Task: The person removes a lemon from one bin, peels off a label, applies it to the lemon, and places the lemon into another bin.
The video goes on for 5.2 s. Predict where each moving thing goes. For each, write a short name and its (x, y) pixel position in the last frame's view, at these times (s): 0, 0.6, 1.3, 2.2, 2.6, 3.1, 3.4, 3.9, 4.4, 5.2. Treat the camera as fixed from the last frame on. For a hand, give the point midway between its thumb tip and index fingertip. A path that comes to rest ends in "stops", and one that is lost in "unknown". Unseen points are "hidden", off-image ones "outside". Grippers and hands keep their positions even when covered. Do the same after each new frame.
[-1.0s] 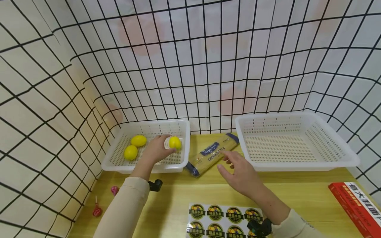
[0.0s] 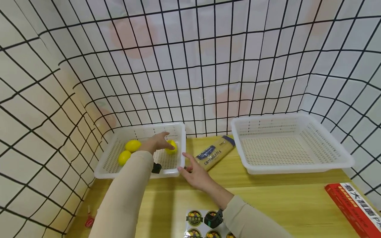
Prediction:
yellow lemon: (171, 147) (172, 148) (170, 143) (167, 142) (180, 165) (214, 187) (218, 184) stops
round fruit label sticker: (250, 220) (250, 220) (250, 220) (250, 220) (250, 220) (250, 220) (250, 220) (239, 221) (226, 214) (226, 213)
round fruit label sticker: (232, 219) (232, 219) (232, 219) (232, 219) (232, 219) (232, 219) (232, 219) (221, 220) (211, 216) (211, 216)
white sheet of round stickers: (211, 227) (211, 227) (211, 227) (211, 227) (211, 227) (211, 227) (221, 226) (213, 228) (202, 229) (203, 228)
left hand: (175, 140) (178, 145) (177, 144) (173, 142) (186, 161) (217, 179) (220, 175) (215, 175) (222, 220) (224, 215)
right hand: (182, 159) (183, 159) (183, 159) (188, 159) (207, 187) (239, 214) (246, 219) (234, 222) (222, 214) (228, 209)

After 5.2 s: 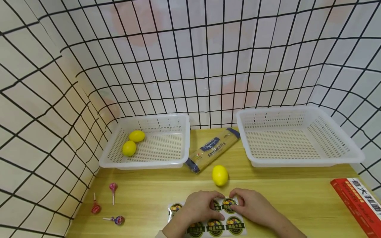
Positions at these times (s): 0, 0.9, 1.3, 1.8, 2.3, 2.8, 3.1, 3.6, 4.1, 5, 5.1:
round fruit label sticker: (229, 205) (228, 202) (226, 193) (223, 179) (220, 169) (219, 170) (220, 170) (220, 171) (220, 170) (225, 179) (223, 180)
left hand: (228, 208) (224, 200) (221, 194) (219, 179) (217, 168) (216, 169) (215, 168) (216, 170) (218, 167) (227, 173) (228, 176)
right hand: (231, 202) (233, 196) (234, 191) (232, 177) (228, 166) (228, 167) (228, 167) (228, 169) (229, 166) (226, 166) (225, 167)

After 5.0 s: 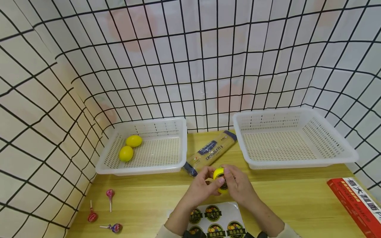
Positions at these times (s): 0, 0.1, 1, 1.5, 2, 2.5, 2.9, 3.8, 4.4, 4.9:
yellow lemon: (221, 180) (219, 181) (221, 182) (217, 181) (220, 179) (220, 180) (220, 180) (220, 175) (223, 177) (230, 169)
round fruit label sticker: (223, 182) (221, 183) (222, 183) (220, 182) (218, 178) (219, 182) (221, 179) (220, 174) (221, 176) (228, 167)
left hand: (225, 176) (226, 178) (222, 177) (221, 176) (219, 174) (222, 180) (220, 179) (223, 172) (225, 176) (231, 167)
right hand: (224, 169) (223, 169) (226, 168) (223, 170) (221, 167) (221, 171) (227, 169) (232, 165) (276, 165) (292, 157)

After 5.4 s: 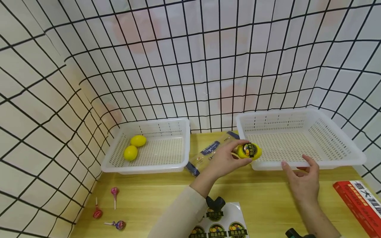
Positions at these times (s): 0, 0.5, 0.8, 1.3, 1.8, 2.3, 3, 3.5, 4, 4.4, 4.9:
yellow lemon: (249, 151) (265, 149) (266, 151) (261, 150) (253, 139) stops
round fruit label sticker: (250, 149) (268, 148) (271, 152) (268, 151) (262, 145) (255, 137) stops
left hand: (253, 151) (269, 149) (271, 152) (267, 152) (247, 163) (211, 180) (156, 174) (138, 151) (140, 149) (139, 151) (140, 153)
right hand: (295, 158) (295, 158) (295, 159) (294, 159) (294, 159) (265, 166) (194, 174) (180, 154) stops

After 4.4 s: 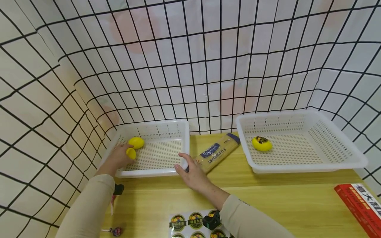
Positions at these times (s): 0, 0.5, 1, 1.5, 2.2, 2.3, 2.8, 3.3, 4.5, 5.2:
yellow lemon: (130, 154) (132, 155) (134, 152) (135, 150) (153, 176) (159, 181) (191, 199) (215, 189) (228, 189) (228, 189)
left hand: (137, 154) (138, 155) (141, 152) (141, 147) (161, 173) (167, 179) (201, 195) (221, 182) (216, 216) (217, 217)
right hand: (179, 158) (179, 158) (179, 158) (179, 159) (194, 180) (199, 188) (220, 212) (216, 219) (220, 214) (221, 212)

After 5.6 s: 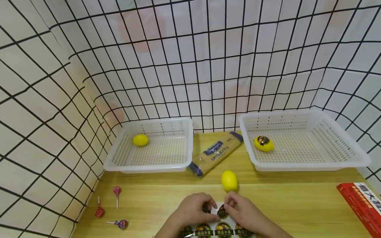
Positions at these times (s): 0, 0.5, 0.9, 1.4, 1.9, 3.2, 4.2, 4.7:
round fruit label sticker: (223, 212) (219, 199) (218, 197) (220, 203) (221, 194) (228, 175) (229, 177) (228, 180)
left hand: (220, 213) (222, 209) (217, 208) (216, 208) (219, 194) (224, 174) stops
right hand: (226, 205) (227, 199) (226, 198) (226, 199) (229, 191) (237, 172) (236, 175) (230, 172)

